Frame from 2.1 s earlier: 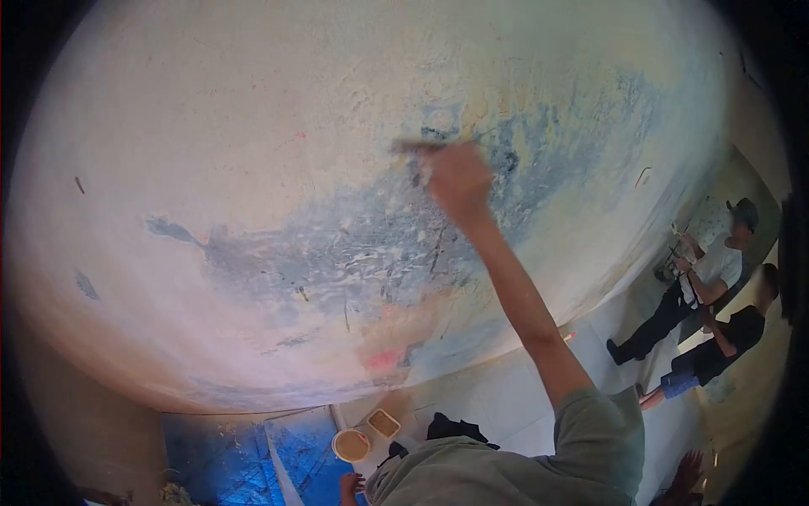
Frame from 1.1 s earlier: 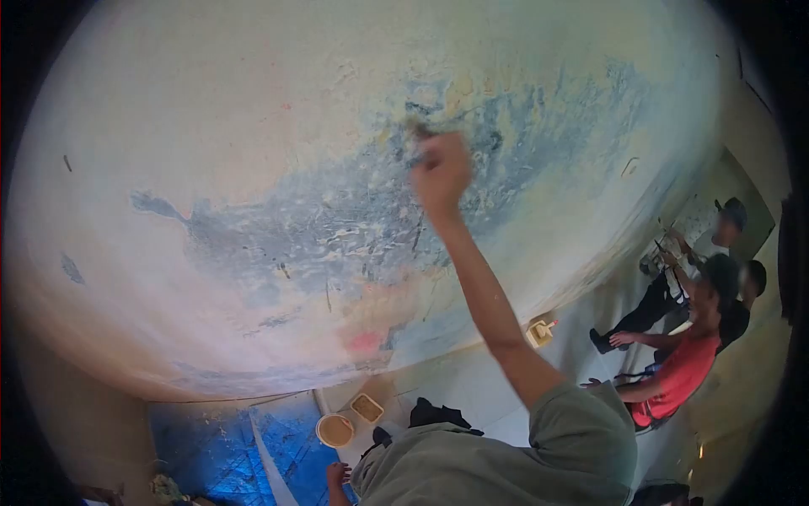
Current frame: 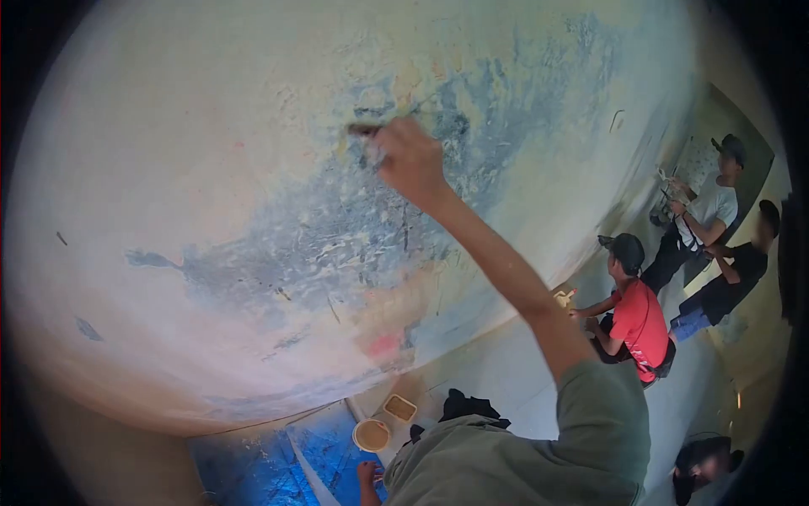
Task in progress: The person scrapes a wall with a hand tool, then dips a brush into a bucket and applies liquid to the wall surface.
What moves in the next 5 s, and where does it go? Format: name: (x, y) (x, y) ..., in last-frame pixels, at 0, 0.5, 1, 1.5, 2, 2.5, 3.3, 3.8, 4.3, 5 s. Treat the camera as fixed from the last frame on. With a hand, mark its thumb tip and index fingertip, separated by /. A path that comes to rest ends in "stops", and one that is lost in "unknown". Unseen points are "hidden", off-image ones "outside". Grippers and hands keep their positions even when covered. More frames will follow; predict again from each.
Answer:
narrow metal scraper: (365, 130) (451, 78) (416, 294) (512, 340) (550, 354) (523, 434) (392, 497) (387, 458) (365, 436) (378, 434)
left hand: (373, 462)/(375, 462) (374, 462)/(377, 462) (358, 395)/(364, 396) (513, 373)/(501, 356) (545, 369)/(540, 357) (521, 440)/(516, 433) (394, 502)/(386, 497) (387, 458)/(386, 460) (372, 436)/(372, 436) (384, 435)/(383, 437)
right hand: (394, 150)/(382, 145) (445, 114)/(440, 102) (425, 294)/(416, 288) (520, 343)/(512, 333) (558, 348)/(552, 337) (534, 429)/(524, 420) (404, 485)/(396, 479) (394, 435)/(390, 431) (406, 452)/(405, 451) (391, 450)/(392, 449)

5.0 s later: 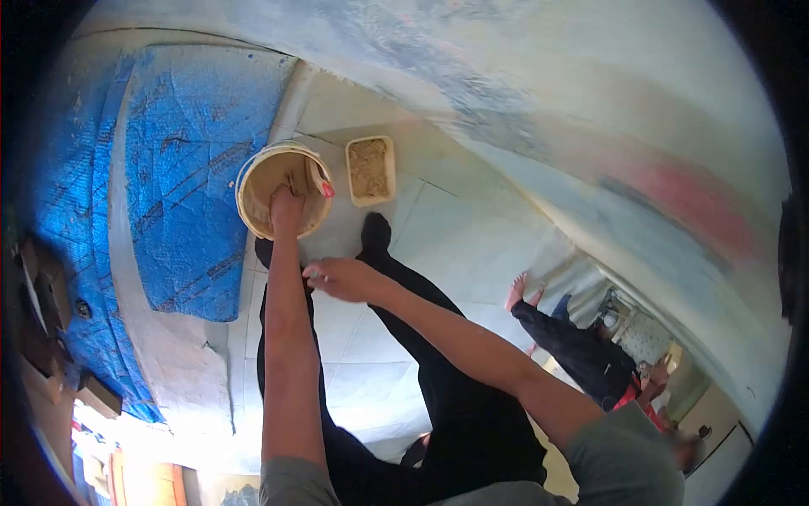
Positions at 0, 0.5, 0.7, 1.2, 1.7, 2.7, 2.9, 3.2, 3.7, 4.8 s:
narrow metal scraper: (289, 182) (304, 285) (334, 342) (358, 426) outside hidden hidden hidden hidden hidden
left hand: (299, 193)/(292, 193) (316, 301)/(307, 299) (353, 374)/(337, 362) (403, 501)/(376, 486) outside (252, 477)/(250, 450) (319, 473)/(314, 449) (371, 480)/(365, 459) (360, 485)/(356, 466) (295, 478)/(300, 457)
right hand: (313, 283)/(313, 276) (367, 309)/(361, 310) (357, 331)/(353, 337) (348, 380)/(356, 377) outside unknown

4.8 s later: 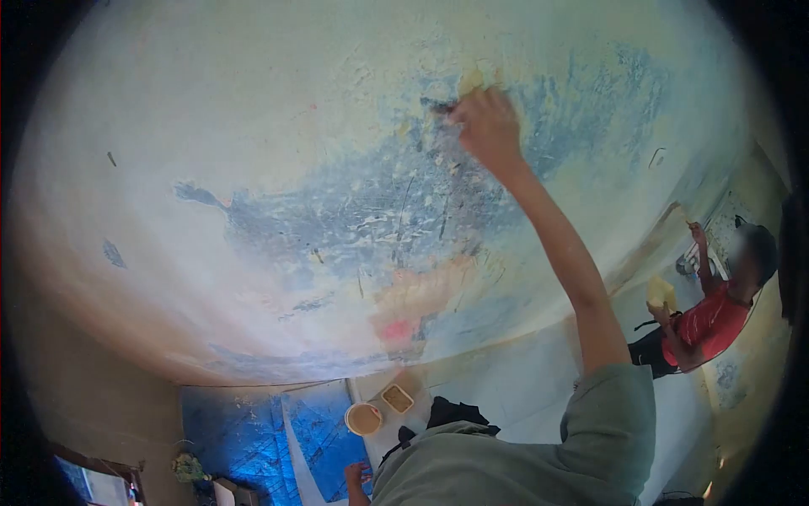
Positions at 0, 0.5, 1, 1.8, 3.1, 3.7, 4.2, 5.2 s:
narrow metal scraper: (445, 109) (471, 122) (414, 184) (465, 97) (454, 98) (502, 123) (487, 125) (461, 80)
left hand: (358, 462)/(363, 462) (359, 453)/(362, 452) (358, 463)/(362, 463) (358, 455)/(363, 454) (365, 453)/(369, 453) (403, 441)/(405, 440) (417, 460)/(420, 460) (356, 453)/(359, 454)
right hand: (469, 119)/(464, 117) (481, 135)/(477, 124) (435, 187)/(428, 187) (483, 112)/(477, 100) (474, 116)/(469, 106) (516, 142)/(514, 134) (506, 140)/(500, 137) (465, 87)/(470, 82)

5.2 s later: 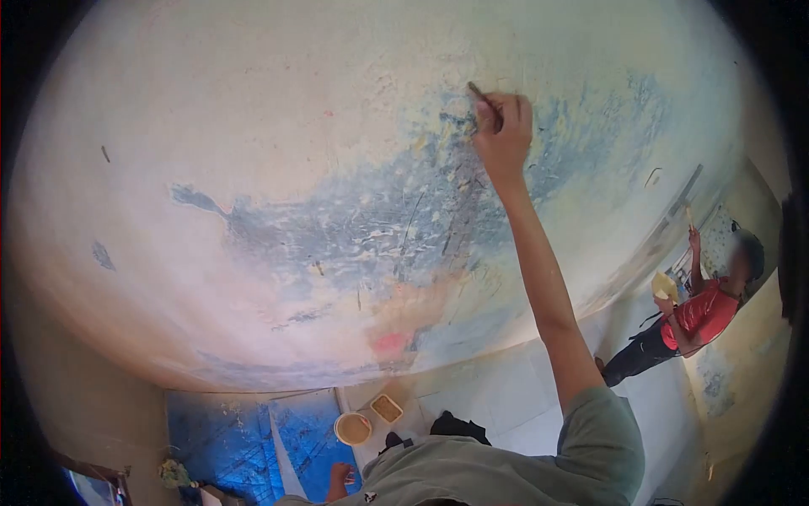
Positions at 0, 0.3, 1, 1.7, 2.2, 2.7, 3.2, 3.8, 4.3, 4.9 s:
narrow metal scraper: (482, 97) (482, 80) (477, 114) (483, 109) (491, 113) (487, 178) (483, 223) (493, 241) (422, 146) (448, 119)
left hand: (349, 464)/(353, 466) (344, 446)/(347, 447) (352, 461)/(355, 461) (354, 450)/(355, 451) (358, 462)/(358, 464) (366, 462)/(369, 464) (385, 456)/(386, 455) (395, 467)/(398, 468) (334, 435)/(335, 435) (338, 464)/(340, 467)
right hand: (485, 105)/(492, 101) (485, 88)/(489, 83) (481, 124)/(484, 126) (486, 126)/(487, 125) (490, 125)/(492, 129) (482, 195)/(484, 199) (494, 226)/(492, 225) (494, 238)/(495, 241) (460, 139)/(455, 143) (472, 127)/(467, 126)

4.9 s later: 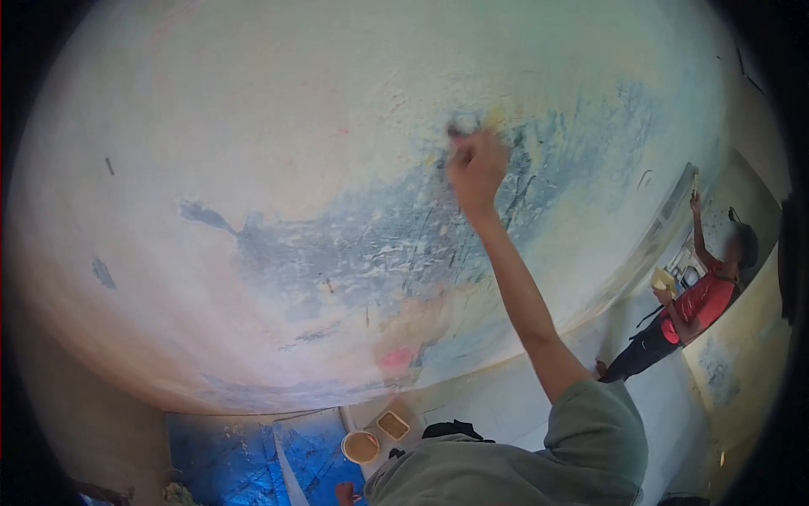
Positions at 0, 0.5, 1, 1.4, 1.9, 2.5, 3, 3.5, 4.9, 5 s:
narrow metal scraper: (456, 135) (455, 158) (495, 145) (483, 138) (444, 164) (418, 326) (475, 302) (495, 237) (357, 464) (354, 469)
left hand: (350, 481)/(352, 484) (347, 473)/(349, 474) (350, 482)/(351, 483) (348, 469)/(348, 472) (355, 478)/(356, 481) (357, 481)/(357, 482) (359, 471)/(360, 473) (389, 449)/(389, 452) (364, 466)/(367, 470) (364, 473)/(366, 477)
right hand: (479, 142)/(475, 141) (472, 161)/(467, 159) (487, 166)/(487, 160) (480, 165)/(480, 158) (462, 175)/(461, 171) (427, 329)/(427, 327) (480, 306)/(483, 306) (513, 240)/(509, 236) (386, 448)/(390, 452) (392, 453)/(395, 456)

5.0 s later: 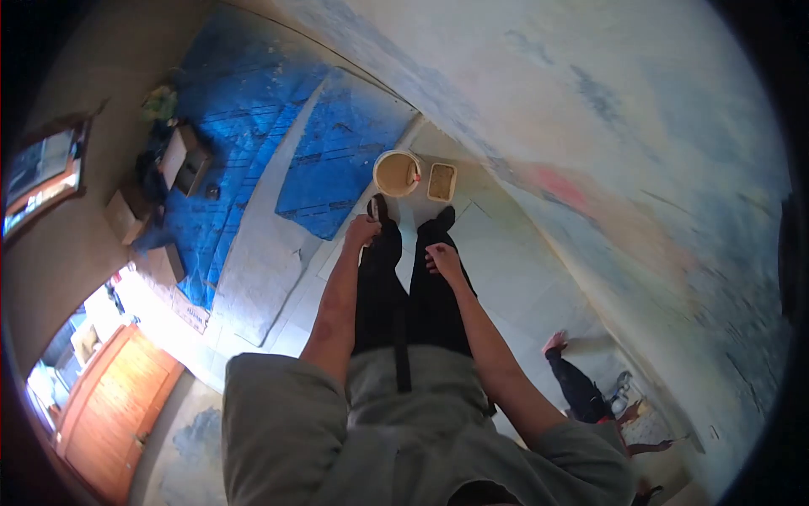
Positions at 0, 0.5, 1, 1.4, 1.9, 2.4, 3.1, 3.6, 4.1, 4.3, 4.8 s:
narrow metal scraper: (374, 211) (432, 189) (443, 189) (440, 181) (442, 174) hidden hidden hidden hidden hidden hidden
round cream plastic bucket: (397, 173) (397, 173) (397, 173) (393, 176) (397, 187) (417, 235) (519, 295) (546, 304) (514, 291) (495, 274) (494, 274)
wide paintbrush with red-tipped handle: (413, 175) (413, 175) (413, 175) (413, 175) (419, 182) (434, 233) (541, 311) (555, 325) (539, 340) (525, 329) (668, 420)
left hand: (379, 227)/(375, 229) (425, 199)/(423, 197) (379, 165)/(372, 155) (373, 177)/(372, 169) (375, 193)/(372, 181) (386, 242)/(385, 221) (492, 306)/(485, 285) (517, 316)/(518, 290) (478, 305)/(482, 270) (457, 289)/(461, 254) (451, 287)/(459, 247)
right hand: (430, 246)/(428, 249) (427, 190)/(422, 197) (441, 192)/(445, 197) (435, 186)/(441, 191) (419, 185)/(427, 179) (429, 255)/(434, 254) (549, 340)/(548, 329) (555, 349)/(559, 344) (539, 371)/(544, 359) (520, 365)/(529, 353) (627, 458)/(633, 438)

